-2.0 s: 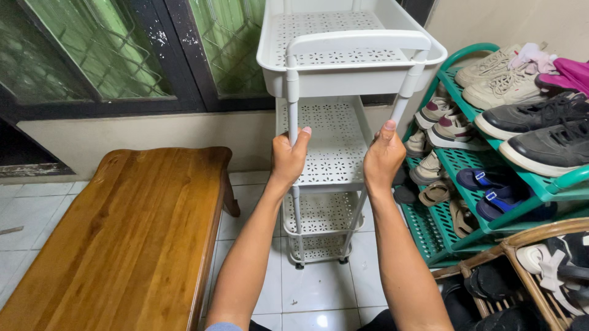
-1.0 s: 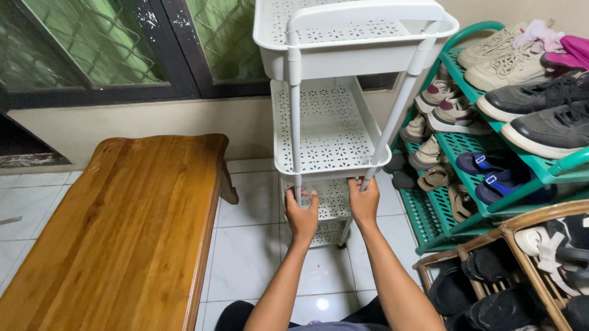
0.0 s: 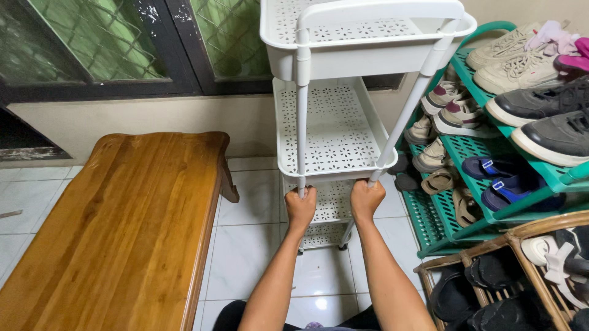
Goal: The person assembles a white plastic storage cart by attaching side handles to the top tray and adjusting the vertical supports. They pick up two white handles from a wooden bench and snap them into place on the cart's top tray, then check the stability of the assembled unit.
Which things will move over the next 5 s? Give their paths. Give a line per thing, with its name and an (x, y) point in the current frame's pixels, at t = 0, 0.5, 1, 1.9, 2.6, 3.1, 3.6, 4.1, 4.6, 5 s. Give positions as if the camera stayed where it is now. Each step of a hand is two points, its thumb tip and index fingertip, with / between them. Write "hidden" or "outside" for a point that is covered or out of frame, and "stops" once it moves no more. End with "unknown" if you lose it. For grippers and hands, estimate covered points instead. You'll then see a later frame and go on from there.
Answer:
left hand: (311, 189)/(307, 202) (309, 203)/(286, 192) (309, 232)/(299, 227) (305, 231)/(301, 234) (297, 235)/(285, 226) (339, 206)/(300, 176) (325, 199)/(282, 172) (271, 152)/(256, 132) (260, 133)/(253, 118) (285, 155)/(278, 141)
right hand: (363, 179)/(360, 183) (358, 176)/(357, 181) (358, 189)/(365, 183) (345, 223)/(349, 227) (364, 225)/(366, 219) (396, 143)/(375, 147) (381, 161)/(369, 163) (306, 197)/(314, 178) (292, 192)/(297, 166) (342, 168)/(351, 150)

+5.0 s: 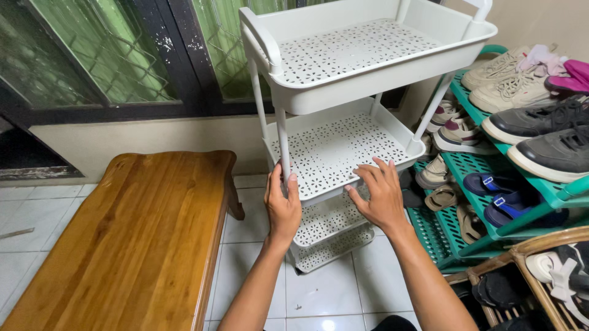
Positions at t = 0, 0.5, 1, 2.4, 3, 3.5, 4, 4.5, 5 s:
white plastic four-tier storage cart: (341, 151) (327, 150) stops
left hand: (292, 176)/(285, 162) (264, 158)/(269, 154) (264, 153)/(265, 145) (265, 97)/(265, 105) (265, 95)/(264, 101) (266, 98)/(265, 111) (259, 120)/(250, 111) (282, 196)/(267, 189) (278, 185)/(272, 179)
right hand: (347, 188)/(355, 170) (322, 185)/(333, 174) (331, 185)/(345, 165) (425, 96)/(421, 95) (422, 91)/(420, 101) (422, 91)/(421, 107) (419, 92)/(420, 110) (415, 97)/(416, 109) (401, 183)/(415, 171)

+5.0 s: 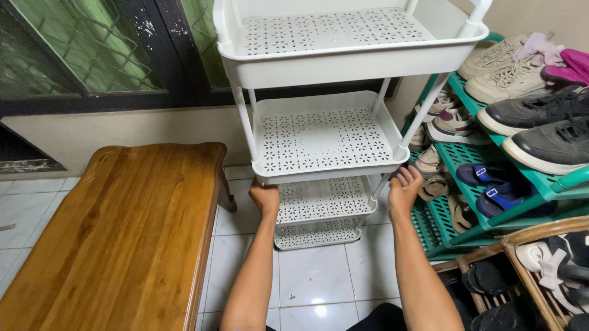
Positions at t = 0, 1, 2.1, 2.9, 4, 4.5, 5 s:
left hand: (272, 177)/(265, 171) (270, 176)/(267, 175) (271, 176)/(269, 177) (253, 215)/(248, 207) (271, 226)/(267, 222) (254, 216)/(250, 207) (269, 184)/(266, 184)
right hand: (399, 174)/(413, 162) (379, 169)/(381, 167) (379, 173)/(379, 172) (379, 171)/(379, 168) (379, 174)/(378, 171) (381, 173)/(380, 170) (392, 206)/(393, 200)

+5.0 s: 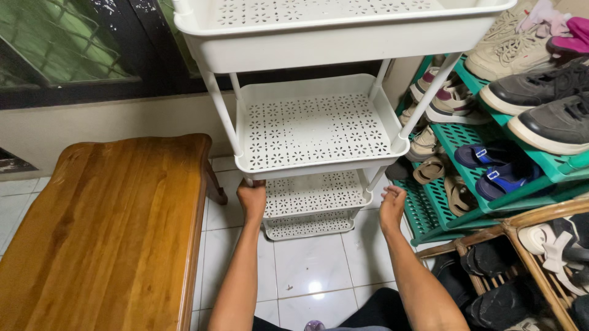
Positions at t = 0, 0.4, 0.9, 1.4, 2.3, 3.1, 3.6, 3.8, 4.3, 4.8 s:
left hand: (262, 175)/(258, 175) (260, 173)/(258, 173) (260, 172)/(257, 171) (259, 173)/(257, 171) (244, 182)/(228, 171) (269, 140)/(237, 121) (263, 124)/(248, 105) (295, 152)/(276, 131) (332, 170)/(305, 146) (269, 140)/(274, 122)
right hand: (389, 191)/(390, 185) (357, 207)/(364, 192) (360, 202)/(366, 203) (363, 204)/(363, 201) (440, 119)/(411, 109) (402, 145)/(388, 145) (381, 172)/(373, 165) (419, 153)/(413, 142) (418, 116)/(404, 114) (378, 153)/(376, 150)

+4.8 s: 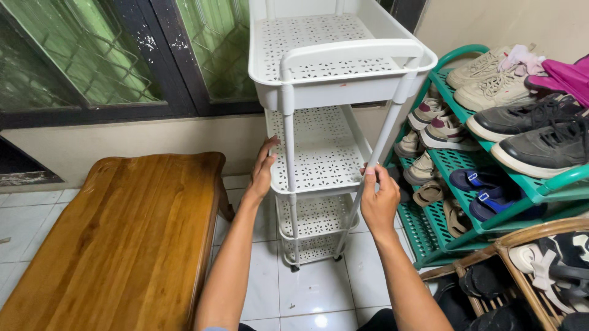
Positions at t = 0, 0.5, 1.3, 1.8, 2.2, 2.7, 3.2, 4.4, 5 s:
left hand: (273, 158)/(278, 142) (292, 145)/(288, 130) (304, 135)/(291, 152) (305, 136)/(291, 152) (303, 136)/(290, 153) (303, 135)/(292, 149) (302, 215)/(291, 209) (299, 206)/(295, 216) (296, 202)/(292, 214)
right hand: (369, 169)/(367, 167) (383, 130)/(383, 122) (395, 108)/(378, 132) (363, 116)/(375, 134) (366, 113)/(374, 133) (359, 117)/(372, 133) (361, 117)/(372, 131) (345, 191)/(344, 202) (338, 195)/(340, 205)

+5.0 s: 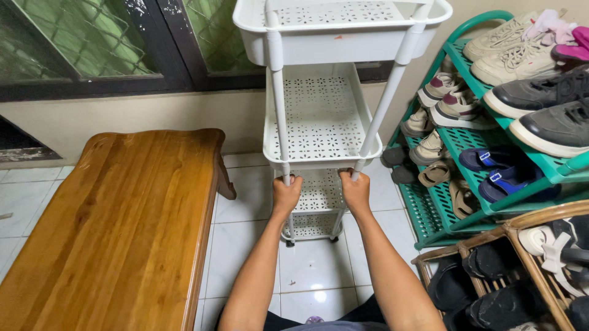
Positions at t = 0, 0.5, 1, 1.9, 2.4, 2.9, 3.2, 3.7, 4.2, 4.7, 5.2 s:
left hand: (298, 178)/(294, 190) (297, 179)/(293, 190) (291, 224)/(274, 217) (295, 222)/(290, 224) (294, 220)/(290, 222) (294, 220)/(289, 222) (295, 219)/(290, 222) (294, 220)/(290, 222) (294, 219)/(290, 223) (283, 218)/(271, 209) (295, 157)/(272, 138)
right hand: (342, 171)/(344, 182) (341, 171)/(340, 179) (341, 168)/(341, 178) (342, 231)/(351, 219) (336, 217)/(338, 213) (336, 214)/(340, 217) (337, 216)/(342, 220) (336, 215)/(340, 216) (335, 214)/(340, 217) (341, 215)/(355, 202) (402, 132)/(386, 123)

